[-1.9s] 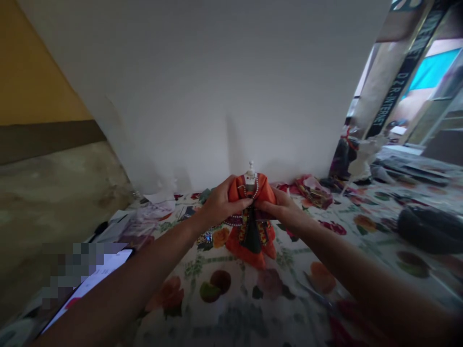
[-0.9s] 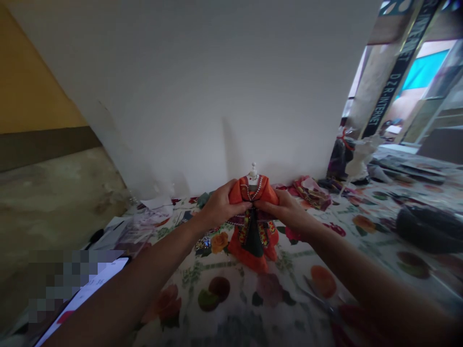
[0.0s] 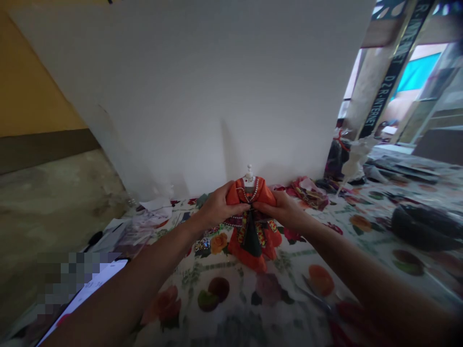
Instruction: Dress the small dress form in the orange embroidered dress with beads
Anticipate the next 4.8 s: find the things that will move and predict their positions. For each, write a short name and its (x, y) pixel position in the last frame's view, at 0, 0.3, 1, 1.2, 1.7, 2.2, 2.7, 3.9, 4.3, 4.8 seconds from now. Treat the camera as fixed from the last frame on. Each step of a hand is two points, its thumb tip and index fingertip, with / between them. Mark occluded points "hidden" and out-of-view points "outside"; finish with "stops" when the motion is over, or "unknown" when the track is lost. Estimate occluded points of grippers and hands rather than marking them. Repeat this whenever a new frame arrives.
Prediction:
orange embroidered dress on small dress form: (251, 219) (247, 219) (242, 223) stops
left hand: (251, 207)/(247, 187) (247, 202)/(243, 187) (233, 191)/(239, 184) (238, 194)/(240, 185) (235, 193)/(233, 180) (234, 203)/(232, 205) (231, 204)/(231, 207) (236, 205)/(235, 203) (235, 199)/(237, 184) (236, 198)/(238, 184)
right hand: (253, 204)/(260, 210) (256, 205)/(250, 197) (252, 190)/(246, 183) (248, 191)/(243, 184) (247, 194)/(244, 174) (243, 199)/(239, 182) (243, 198)/(240, 181) (242, 196)/(239, 183) (242, 197)/(237, 183) (249, 182)/(240, 187)

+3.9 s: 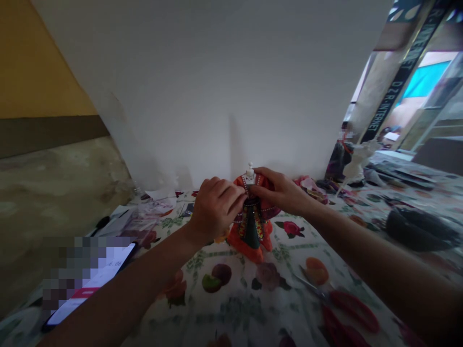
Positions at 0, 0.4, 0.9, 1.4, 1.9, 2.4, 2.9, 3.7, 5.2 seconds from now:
left hand: (244, 195)/(244, 194) (244, 190)/(246, 177) (245, 189)/(247, 176) (244, 189)/(244, 169) (229, 203)/(229, 184) (224, 203)/(228, 185) (230, 207)/(241, 190) (238, 207)/(242, 207) (240, 206)/(243, 205)
right hand: (250, 188)/(247, 176) (250, 189)/(245, 175) (258, 175)/(248, 180) (256, 175)/(249, 175) (274, 200)/(265, 186) (285, 196)/(281, 183) (255, 244)/(248, 240) (254, 234)/(248, 229) (245, 219)/(252, 215)

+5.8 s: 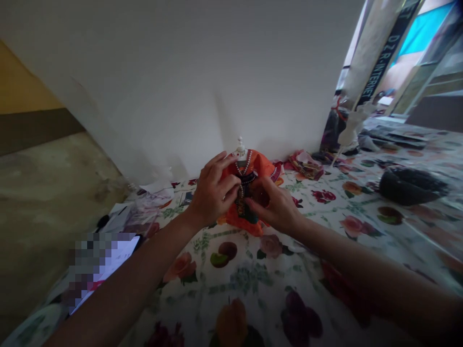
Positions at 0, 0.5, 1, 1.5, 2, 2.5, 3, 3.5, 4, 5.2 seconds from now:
string of small white beads: (242, 193) (242, 190) (242, 191) (241, 191) (244, 186) (246, 183) (252, 179) (252, 176) (255, 175) (251, 189)
left hand: (235, 185)/(238, 185) (236, 185)/(238, 185) (236, 186)/(239, 186) (236, 188)/(240, 180) (237, 191)/(238, 172) (235, 183)/(228, 156) (246, 182)/(239, 155) (249, 182)/(239, 166) (251, 179)/(242, 165) (235, 171)/(231, 147)
right hand: (247, 200)/(252, 193) (246, 197)/(250, 193) (244, 197)/(244, 198) (239, 199)/(239, 206) (248, 193)/(250, 200) (251, 192)/(253, 197) (258, 185)/(265, 193) (262, 179)/(265, 185) (265, 177)/(270, 185) (257, 200)/(255, 205)

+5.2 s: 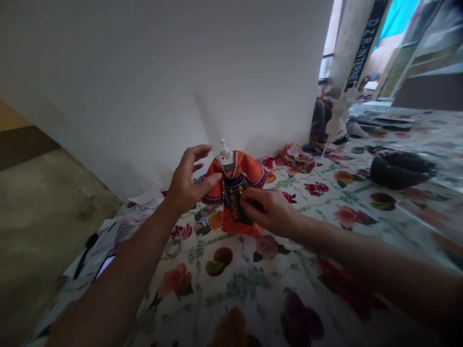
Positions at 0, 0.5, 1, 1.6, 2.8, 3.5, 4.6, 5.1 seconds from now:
string of small white beads: (238, 193) (234, 199) (232, 200) (232, 198) (227, 193) (233, 191) (238, 188) (237, 189)
left hand: (219, 176)/(212, 151) (229, 202)/(221, 203) (223, 205)/(223, 207) (225, 198)/(224, 199) (226, 195)/(228, 198) (215, 192)/(217, 194) (228, 185)/(228, 171) (228, 188)/(230, 170)
right hand: (245, 204)/(244, 209) (243, 209)/(242, 212) (244, 209)/(244, 213) (240, 210)/(237, 212) (236, 204)/(235, 205) (247, 197)/(249, 197) (246, 189)/(251, 192) (247, 190)/(255, 194)

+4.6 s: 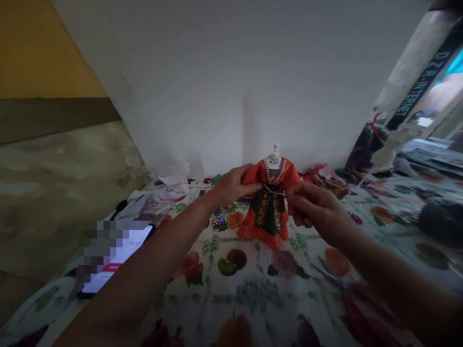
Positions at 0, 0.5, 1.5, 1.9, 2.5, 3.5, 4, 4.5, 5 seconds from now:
string of small white beads: (275, 193) (274, 194) (270, 197) (265, 203) (259, 203) (273, 201) (277, 203) (275, 199) (272, 197)
left hand: (265, 187)/(266, 174) (265, 191)/(269, 174) (259, 188)/(256, 163) (263, 196)/(260, 204) (263, 187)/(259, 192) (264, 198)/(271, 190) (272, 197)/(275, 196) (271, 196)/(274, 195) (264, 202)/(264, 191)
right hand: (285, 196)/(289, 201) (287, 198)/(292, 204) (281, 203)/(281, 207) (270, 204)/(269, 207) (262, 206)/(262, 209) (279, 204)/(282, 210) (281, 204)/(279, 202) (275, 202)/(277, 207) (275, 202)/(279, 207)

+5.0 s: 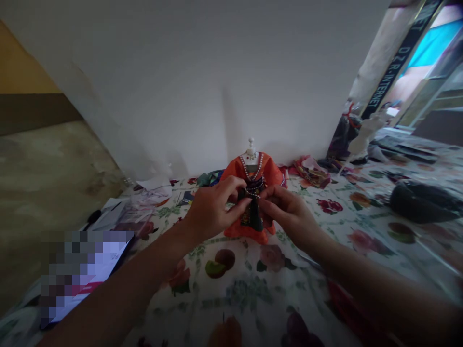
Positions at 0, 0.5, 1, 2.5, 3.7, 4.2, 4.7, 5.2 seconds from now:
string of small white beads: (253, 195) (253, 197) (254, 192) (254, 188) (257, 188) (257, 192) (260, 186) (262, 185)
left hand: (246, 200)/(245, 188) (251, 189)/(251, 196) (252, 189)/(257, 191) (246, 188)/(249, 171) (249, 192)/(251, 170) (250, 191)/(255, 170) (254, 189)/(256, 171) (256, 188)/(257, 174)
right hand: (257, 199)/(261, 204) (255, 205)/(258, 208) (260, 200)/(263, 204) (266, 192)/(269, 201) (268, 191)/(272, 197) (264, 197)/(265, 201) (273, 189)/(273, 191) (274, 186)/(274, 185)

